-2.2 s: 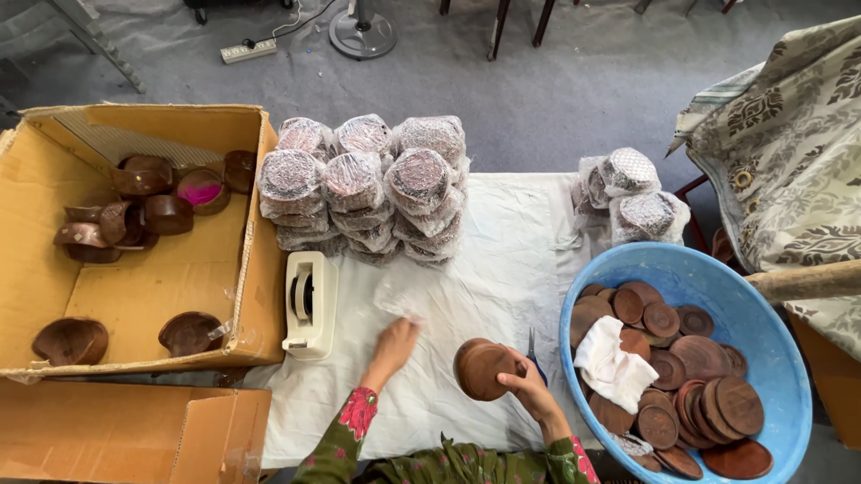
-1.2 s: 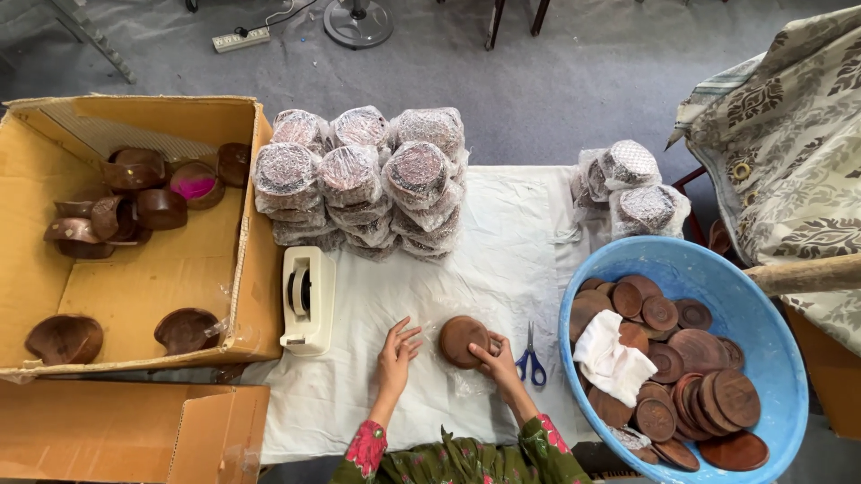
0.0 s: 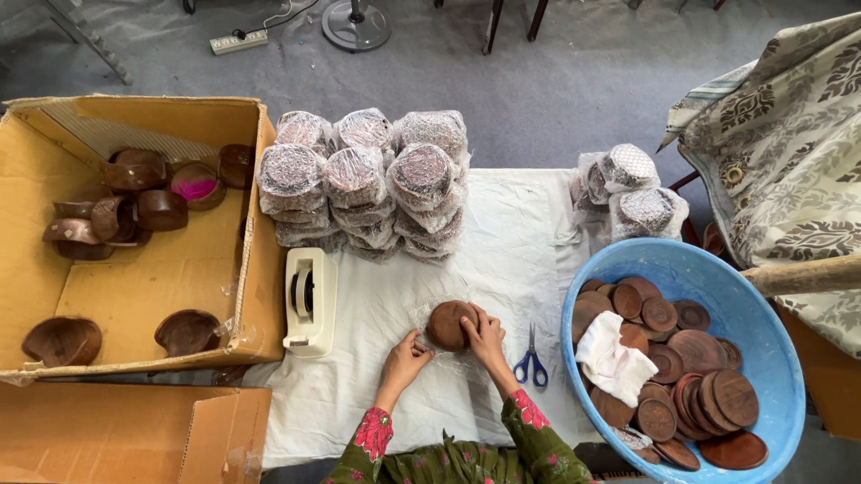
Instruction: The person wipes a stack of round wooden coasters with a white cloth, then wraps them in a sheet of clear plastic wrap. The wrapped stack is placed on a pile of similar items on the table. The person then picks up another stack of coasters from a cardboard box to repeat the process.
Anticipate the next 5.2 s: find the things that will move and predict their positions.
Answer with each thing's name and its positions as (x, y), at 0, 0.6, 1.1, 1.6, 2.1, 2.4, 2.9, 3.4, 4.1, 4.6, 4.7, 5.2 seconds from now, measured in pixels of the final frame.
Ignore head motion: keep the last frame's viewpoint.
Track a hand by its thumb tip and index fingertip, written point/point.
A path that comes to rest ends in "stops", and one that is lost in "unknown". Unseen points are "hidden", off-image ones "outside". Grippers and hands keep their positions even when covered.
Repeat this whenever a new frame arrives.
clear bubble wrap sheet: (445, 336) (448, 334) (453, 336) (457, 331) (448, 316) (448, 319) (444, 331) (445, 324) (446, 326) (458, 331) stops
left hand: (434, 349)/(421, 330) (432, 336)/(420, 334) (426, 324)/(422, 326) (435, 333)/(430, 332) (435, 324)/(412, 308) (421, 313)/(399, 293) (427, 327)/(402, 307) (435, 333)/(430, 320) (437, 314)/(426, 306) (465, 351)/(472, 324) (471, 360)/(472, 327) (467, 362)/(473, 333)
right hand: (463, 318)/(470, 302) (469, 320)/(474, 308) (482, 310)/(484, 301) (468, 292)/(467, 296) (467, 307)/(463, 290) (464, 316)/(458, 289) (469, 351)/(488, 314) (467, 357)/(482, 317) (472, 340)/(478, 316) (474, 341)/(479, 317) (476, 341)/(480, 316) (472, 314)/(475, 300)

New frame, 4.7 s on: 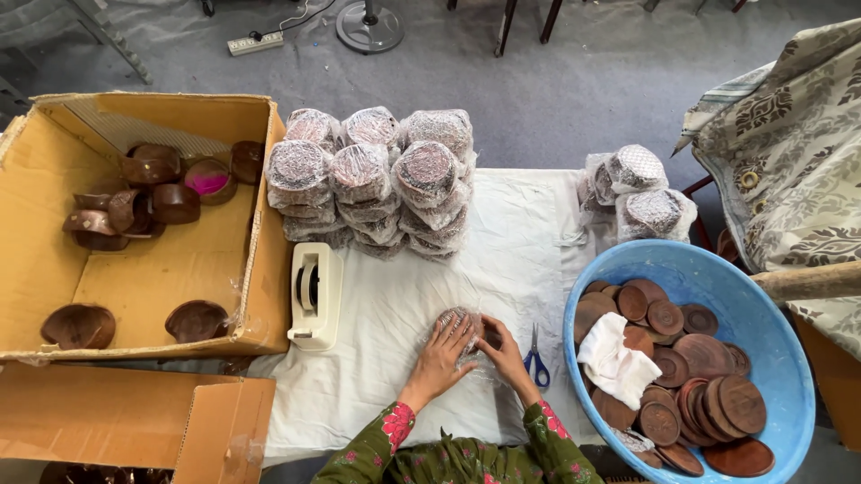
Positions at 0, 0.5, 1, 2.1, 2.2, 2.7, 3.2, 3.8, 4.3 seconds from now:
stack of round wooden coasters: (457, 332) (457, 334) (453, 328) (448, 329) (446, 329) (439, 312) (446, 308) (451, 309) (449, 316)
clear bubble wrap sheet: (457, 329) (458, 332) (454, 327) (447, 331) (446, 331) (441, 312) (449, 308) (463, 316) (460, 316)
left hand: (471, 358)/(472, 325) (466, 361)/(472, 331) (453, 361)/(467, 336) (459, 407)/(457, 371) (459, 407)/(457, 371) (461, 405)/(460, 371) (446, 305)/(443, 281) (466, 325)/(466, 294) (464, 330)/(463, 300)
right hand: (476, 339)/(481, 315) (472, 313)/(476, 299) (474, 317)/(468, 289) (436, 363)/(440, 305) (437, 360)/(440, 304) (437, 337)/(436, 278) (434, 341)/(453, 269) (489, 326)/(493, 333) (475, 308)/(476, 321)

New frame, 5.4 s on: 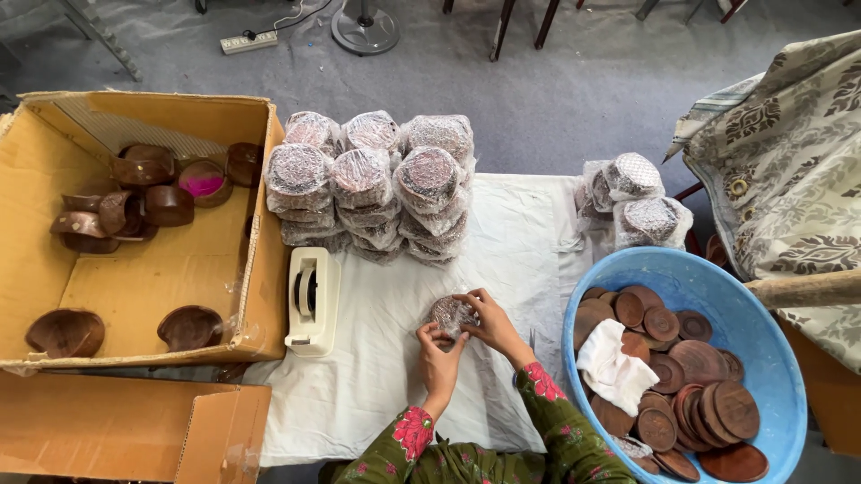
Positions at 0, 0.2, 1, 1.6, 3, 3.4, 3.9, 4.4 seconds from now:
left hand: (467, 337)/(436, 324) (458, 337)/(434, 328) (439, 340)/(420, 334) (446, 338)/(438, 333) (448, 315)/(436, 290) (438, 315)/(432, 310) (437, 314)/(432, 314) (425, 315)/(416, 310)
right hand: (463, 329)/(453, 296) (460, 329)/(456, 301) (460, 325)/(456, 303) (460, 307)/(466, 304) (470, 303)/(474, 284) (449, 328)/(456, 296) stops

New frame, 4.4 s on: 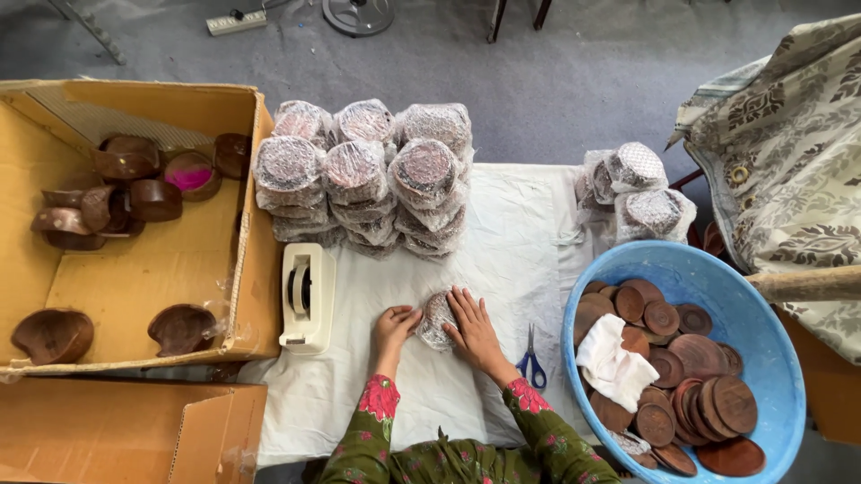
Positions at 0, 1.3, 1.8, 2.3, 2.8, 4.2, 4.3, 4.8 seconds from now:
stack of round wooden coasters: (440, 319) (447, 316) (445, 318) (448, 316) (451, 325) (450, 334) stops
clear bubble wrap sheet: (437, 321) (447, 319) (445, 318) (448, 319) (451, 325) (450, 329) stops
left hand: (420, 313)/(411, 307) (439, 321)/(410, 298) (457, 329)/(434, 297) (431, 303)/(410, 286) (443, 336)/(428, 310) (445, 331)/(444, 315) (446, 331)/(445, 317) (453, 334)/(447, 318)
right hand: (444, 326)/(449, 293) (476, 289)/(473, 268) (450, 309)/(445, 285) (488, 302)/(489, 294) (468, 326)/(479, 285) (455, 326)/(456, 315) (456, 327)/(457, 316) (457, 330)/(459, 321)

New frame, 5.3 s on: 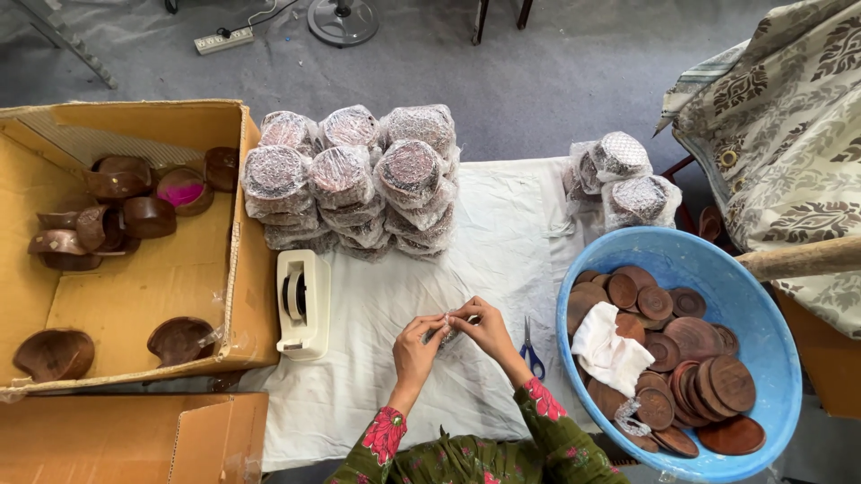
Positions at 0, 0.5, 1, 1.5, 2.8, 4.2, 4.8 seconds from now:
stack of round wooden coasters: (448, 333) (449, 334) (453, 335) (462, 345) (446, 340) (450, 353) (446, 350)
clear bubble wrap sheet: (448, 331) (450, 331) (453, 333) (462, 344) (446, 336) (450, 352) (446, 349)
left hand: (446, 327)/(442, 321) (452, 339)/(448, 327) (457, 335)/(449, 318) (469, 351)/(465, 330) (428, 323)/(426, 315) (443, 349)/(438, 325) (438, 335)/(437, 326)
right hand: (452, 318)/(450, 312) (456, 323)/(459, 308) (464, 327)/(465, 317) (482, 326)/(479, 323) (451, 314)/(450, 304) (457, 342)/(456, 336) (452, 343)/(448, 327)

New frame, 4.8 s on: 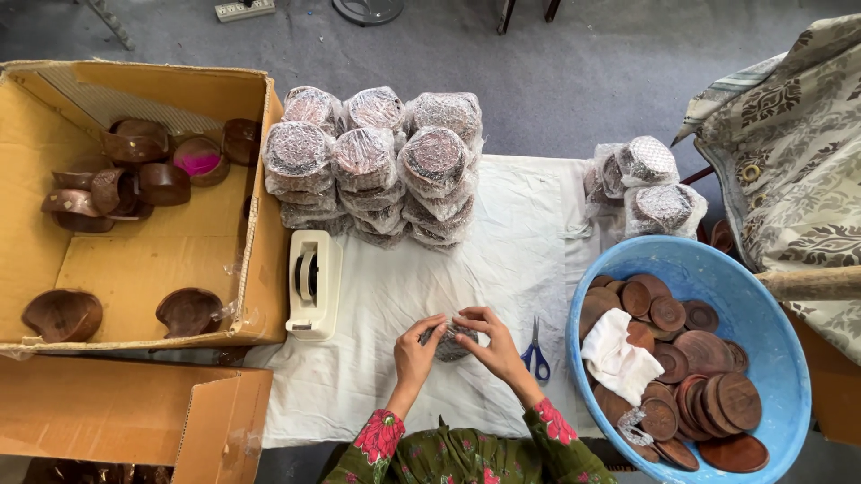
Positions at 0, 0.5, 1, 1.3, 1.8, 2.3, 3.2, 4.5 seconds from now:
stack of round wooden coasters: (452, 342) (456, 343) (457, 342) (463, 336) (472, 336) (470, 339) (460, 337) (455, 339)
clear bubble wrap sheet: (452, 340) (456, 340) (458, 341) (466, 336) (476, 334) (474, 337) (463, 337) (455, 338)
piece of clear tape: hidden hidden hidden hidden (312, 304) (313, 318) (306, 375) hidden
left hand: (445, 326)/(444, 317) (458, 339)/(452, 316) (460, 339)/(459, 318) (463, 340)/(462, 318) (481, 347)/(479, 323) (480, 350)/(478, 325) (469, 344)/(468, 322) (464, 349)/(441, 339)
right hand: (459, 335)/(456, 319) (468, 338)/(463, 325) (464, 325)/(462, 313) (361, 313)/(358, 310) (311, 309)/(322, 316) (316, 319)/(322, 329) (317, 376)/(318, 379) (464, 333)/(477, 300)

